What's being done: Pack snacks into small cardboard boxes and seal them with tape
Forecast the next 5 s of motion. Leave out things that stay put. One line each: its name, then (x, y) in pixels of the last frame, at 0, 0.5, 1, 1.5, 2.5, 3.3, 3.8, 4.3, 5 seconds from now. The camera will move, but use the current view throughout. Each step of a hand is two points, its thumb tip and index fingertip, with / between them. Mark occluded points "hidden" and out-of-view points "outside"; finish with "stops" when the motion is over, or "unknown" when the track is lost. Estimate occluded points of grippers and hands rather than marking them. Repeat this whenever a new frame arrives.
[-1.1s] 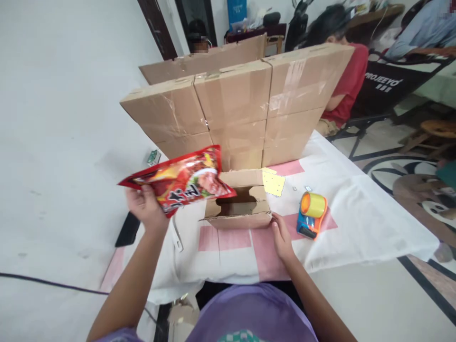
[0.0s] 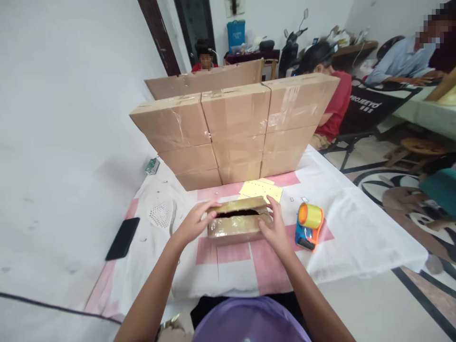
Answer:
orange and blue tape dispenser: (309, 226) (309, 225) (303, 229) (302, 239) (291, 251) (295, 237) (297, 230) (301, 233) (301, 233)
left hand: (218, 214)/(223, 200) (233, 236)/(238, 215) (234, 237)/(237, 222) (234, 236)/(235, 222) unknown
right hand: (260, 217)/(266, 196) (314, 212)/(325, 210) (301, 223)/(300, 219) (303, 228)/(298, 226) (311, 252)/(292, 241) unknown

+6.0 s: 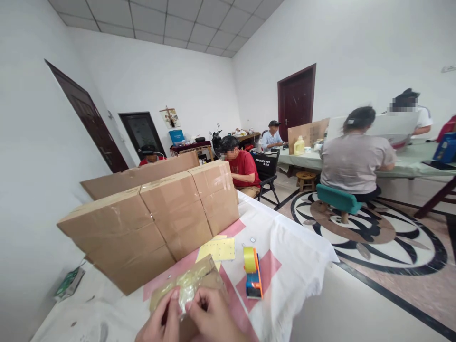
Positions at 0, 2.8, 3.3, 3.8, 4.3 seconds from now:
small cardboard box: (189, 294) (226, 233) (261, 211) (249, 207) (249, 207)
right hand: (182, 303)/(196, 313) (248, 259)/(255, 225) (260, 218)/(271, 209) (202, 240)/(202, 227) (79, 312)/(97, 278)

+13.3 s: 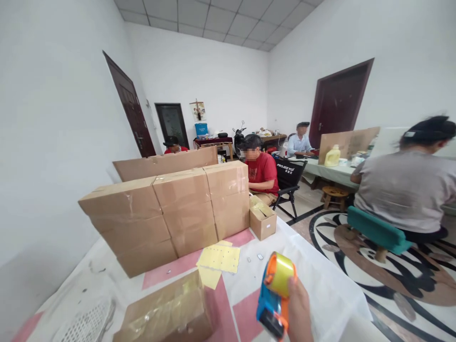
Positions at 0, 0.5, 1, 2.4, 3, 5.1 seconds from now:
orange and blue tape dispenser: (276, 294) (260, 284) (260, 287) stops
small cardboard box: (167, 314) (167, 314) (167, 314) (161, 320) (169, 315) (171, 313)
small white label sticker: (260, 256) (260, 256) (260, 256) (260, 256) (260, 256) (256, 247)
strip of clear tape: hidden hidden outside (153, 304) (164, 299) hidden
right hand: (292, 274)/(279, 279) (247, 289)/(256, 278) (179, 341)/outside (169, 303)/(172, 306) (196, 287)/(199, 280) (253, 245)/(255, 248)

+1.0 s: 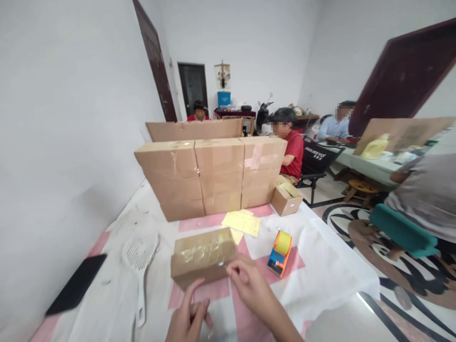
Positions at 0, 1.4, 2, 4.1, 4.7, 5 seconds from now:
small white label sticker: (278, 228) (278, 228) (278, 228) (282, 219) (239, 262) (236, 265)
strip of clear tape: (209, 321) (197, 242) (205, 240) hidden hidden hidden
left hand: (206, 294)/(203, 280) (197, 269)/(206, 257) (200, 271)/(208, 259) (197, 263)/(208, 248) (196, 269)/(203, 253) (196, 268)/(203, 254)
right hand: (228, 270)/(227, 279) (208, 244)/(211, 247) (231, 238)/(231, 234) (283, 217)/(282, 220) (243, 256)/(240, 257) (241, 258)/(238, 261)

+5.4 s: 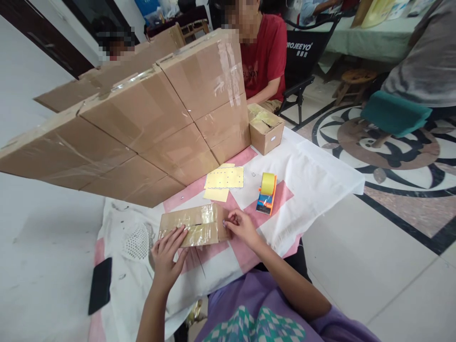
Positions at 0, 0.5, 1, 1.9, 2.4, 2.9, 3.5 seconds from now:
small cardboard box: (192, 226) (192, 227) (193, 226) (195, 225) (194, 218) (213, 206) (304, 159)
small white label sticker: (226, 223) (224, 226) (224, 223) (223, 225) (233, 222) (245, 217) hidden
left hand: (184, 246)/(187, 231) (185, 246)/(188, 232) (185, 247)/(187, 232) (171, 249)/(176, 235) unknown
right hand: (224, 223)/(227, 221) (223, 225)/(221, 229) (226, 225)/(223, 223) (224, 230)/(221, 226) (225, 230)/(222, 227) (246, 220)/(244, 217) (324, 179)/(321, 177)

